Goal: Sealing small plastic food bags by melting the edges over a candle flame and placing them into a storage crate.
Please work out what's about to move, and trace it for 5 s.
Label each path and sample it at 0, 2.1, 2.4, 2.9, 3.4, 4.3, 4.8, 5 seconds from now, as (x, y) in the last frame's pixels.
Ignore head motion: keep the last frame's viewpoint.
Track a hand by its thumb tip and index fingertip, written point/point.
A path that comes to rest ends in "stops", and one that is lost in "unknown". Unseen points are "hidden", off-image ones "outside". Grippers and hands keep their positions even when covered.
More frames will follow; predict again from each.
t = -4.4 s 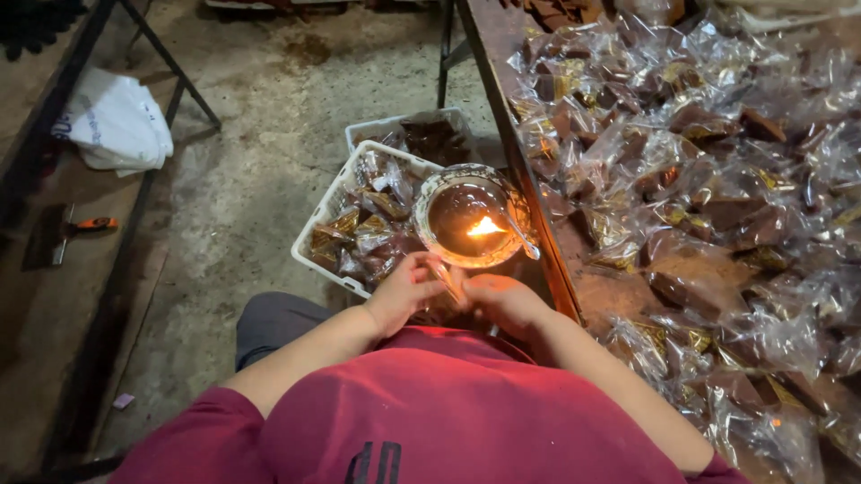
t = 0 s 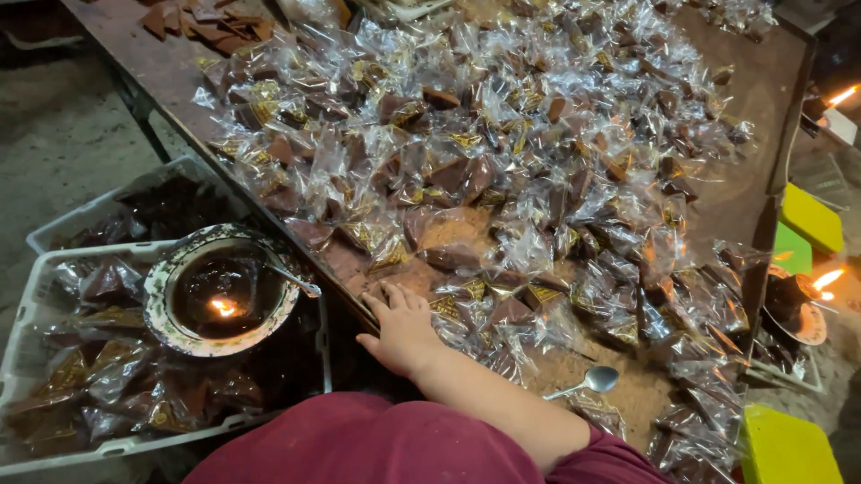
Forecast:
clear bag of brown sweet: hidden (491, 208) (469, 224) (381, 290) (248, 303) (231, 399) (237, 399) (237, 395)
right hand: (357, 338)/(365, 294) (480, 230)/(484, 227) (449, 228)/(481, 224) (387, 323)/(368, 274) (226, 327)/(229, 333) (235, 372)/(218, 362) (234, 375)/(225, 359) (247, 360)/(255, 363)

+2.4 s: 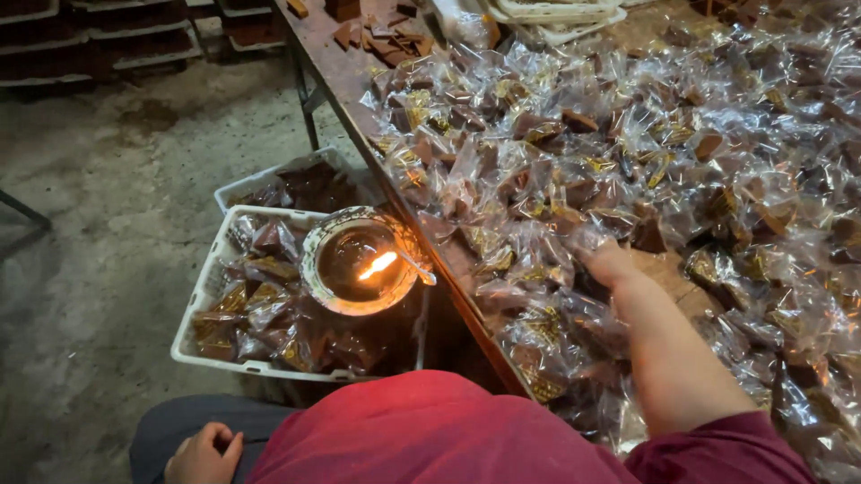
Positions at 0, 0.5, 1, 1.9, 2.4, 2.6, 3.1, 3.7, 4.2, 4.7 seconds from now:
clear bag of brown sweet: (587, 247) (494, 290) (394, 273) (352, 352) (355, 354) (354, 351) (364, 322) (375, 333) (348, 353) hidden
left hand: (240, 436)/(230, 444) (233, 438)/(235, 443) (313, 329)/(310, 296) (348, 337)/(343, 333) (335, 335)/(336, 340) (331, 333)/(328, 334) (371, 326)/(374, 342) (379, 328)/(384, 336) (349, 335)/(339, 324) (292, 336)/(286, 329)
right hand: (567, 247)/(600, 250) (495, 322)/(484, 274) (375, 288)/(373, 294) (361, 330)/(349, 319) (358, 333)/(352, 318) (367, 324)/(371, 328) (419, 265)/(419, 279) (365, 308)/(367, 312) (365, 324)/(376, 336) (383, 300)/(386, 302)

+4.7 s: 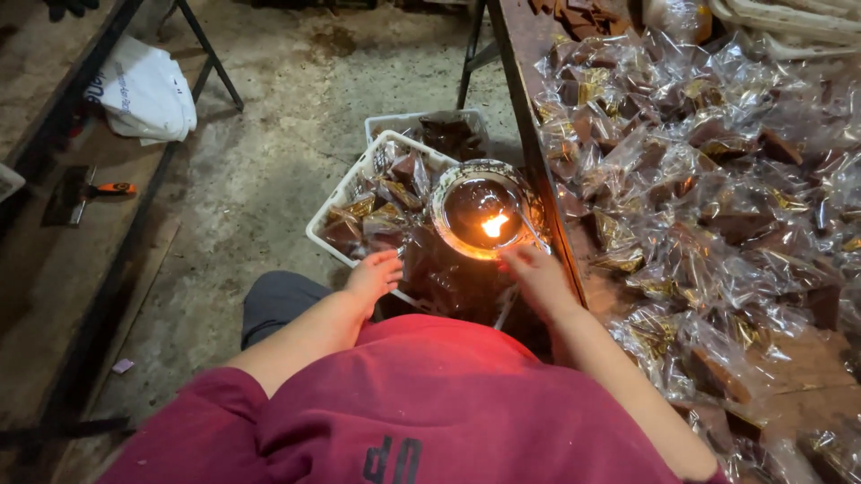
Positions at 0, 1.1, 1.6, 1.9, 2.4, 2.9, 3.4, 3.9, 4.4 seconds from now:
clear bag of brown sweet: hidden hidden hidden hidden hidden (417, 203) (382, 270) (392, 278) (471, 292)
left hand: (399, 259)/(394, 252) (437, 208)/(421, 226) (460, 285)/(477, 264) (389, 241)/(399, 226) (429, 211)/(432, 200) (411, 199)/(415, 201) (370, 275)/(373, 254) (386, 282)/(386, 279) (463, 278)/(463, 272)
right hand: (494, 255)/(495, 259) (579, 341)/(598, 326) (578, 344)/(595, 321) (579, 344)/(597, 321) (578, 347)/(596, 325) (576, 342)/(594, 327) (579, 333)/(597, 313) (564, 323)/(592, 297) (478, 283)/(488, 293)

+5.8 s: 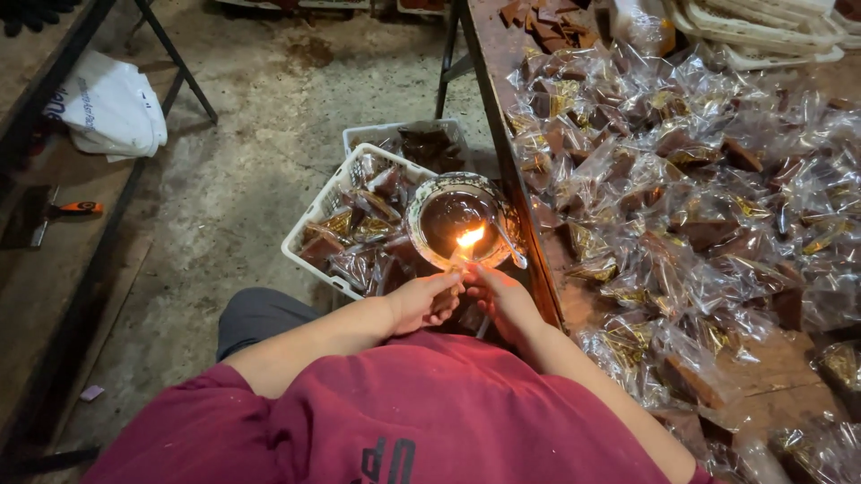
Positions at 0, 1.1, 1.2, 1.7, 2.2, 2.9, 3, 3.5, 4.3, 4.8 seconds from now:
clear bag of brown sweet: (457, 269) (447, 272) (448, 273) (455, 285) (448, 312) hidden hidden hidden hidden hidden
clear bag of brown sweet: hidden hidden hidden hidden hidden hidden hidden (598, 266) (449, 313) (459, 308)
left hand: (460, 275)/(459, 287) (443, 260)/(439, 270) (445, 261)/(440, 271) (450, 279)/(438, 285) (450, 295)/(452, 285) (419, 287)/(416, 281) (421, 287)/(418, 282) (419, 285)/(420, 275) (440, 342)/(448, 317) (449, 329)/(462, 308)
right hand: (473, 264)/(468, 268) (466, 270)/(462, 258) (465, 270)/(461, 261) (469, 268)/(465, 269) (452, 283)/(460, 299) (556, 255)/(585, 241) (558, 257)/(582, 248) (655, 245)/(639, 249) (465, 267)/(447, 305) (464, 271)/(454, 304)

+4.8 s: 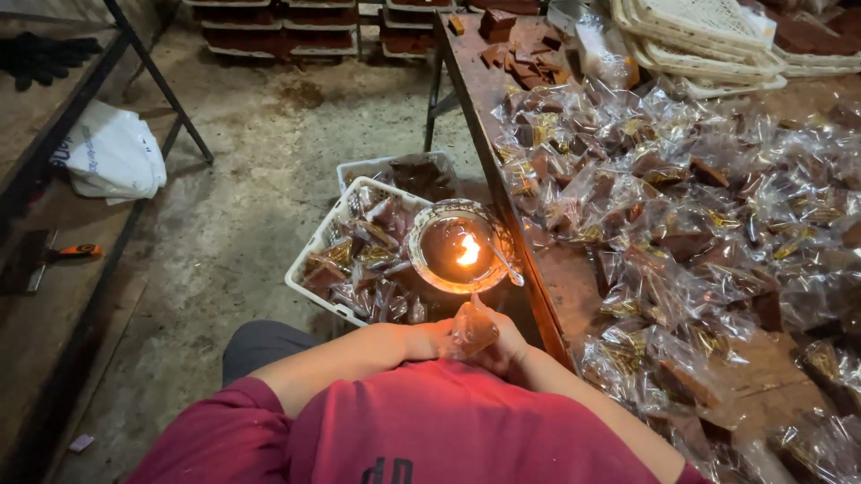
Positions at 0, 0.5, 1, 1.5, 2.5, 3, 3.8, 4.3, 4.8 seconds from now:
clear bag of brown sweet: (471, 329) (433, 308) (441, 325) (438, 317) (449, 295) (462, 305) hidden hidden hidden
clear bag of brown sweet: hidden hidden hidden hidden hidden hidden hidden (680, 248) (440, 302)
left hand: (460, 351)/(471, 330) (433, 325)/(430, 304) (426, 297)/(444, 305) (423, 305)/(418, 305) (452, 296)/(463, 305) (452, 314)/(448, 302) (407, 302)/(404, 294) (416, 311)/(419, 304) (446, 322)/(428, 287)
right hand: (475, 292)/(468, 324) (616, 266)/(573, 240) (453, 317)/(456, 318) (462, 319)/(461, 318) (494, 278)/(485, 282) (469, 285)/(465, 294) (592, 264)/(611, 246) (647, 255)/(674, 256) (461, 321)/(471, 274)

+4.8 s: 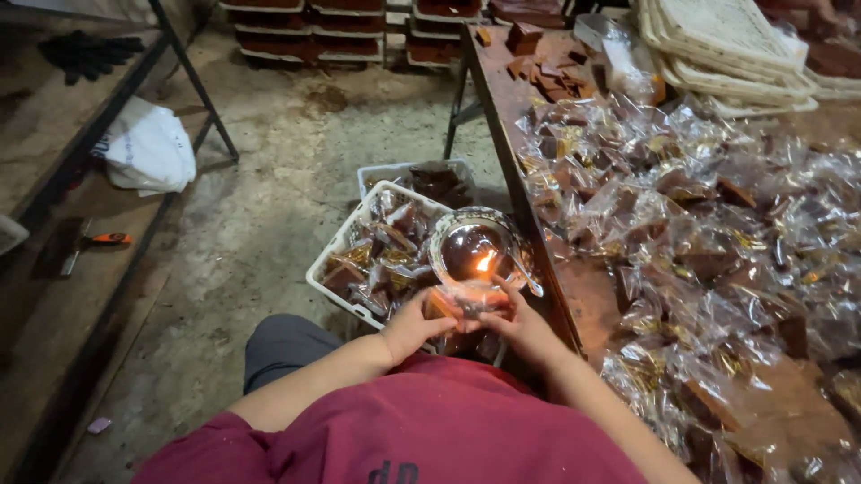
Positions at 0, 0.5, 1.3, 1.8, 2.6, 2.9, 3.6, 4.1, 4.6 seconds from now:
clear bag of brown sweet: (457, 305) (461, 326) (457, 322) (470, 298) (457, 308) (436, 327) hidden hidden hidden
clear bag of brown sweet: hidden hidden hidden hidden hidden hidden hidden (645, 286) (601, 286)
left hand: (463, 325)/(446, 289) (453, 314)/(448, 311) (469, 345)/(458, 325) (468, 308)/(469, 319) (457, 312)/(445, 289) (438, 301)/(433, 296) (429, 309)/(433, 302) (436, 316)/(440, 308) (444, 318)/(448, 306)
right hand: (479, 325)/(489, 280) (479, 313)/(488, 282) (500, 288)/(495, 291) (526, 275)/(517, 274) (469, 309)/(470, 317) (470, 311)/(477, 329) (602, 274)/(625, 256) (669, 283)/(674, 282) (632, 280)/(634, 263)

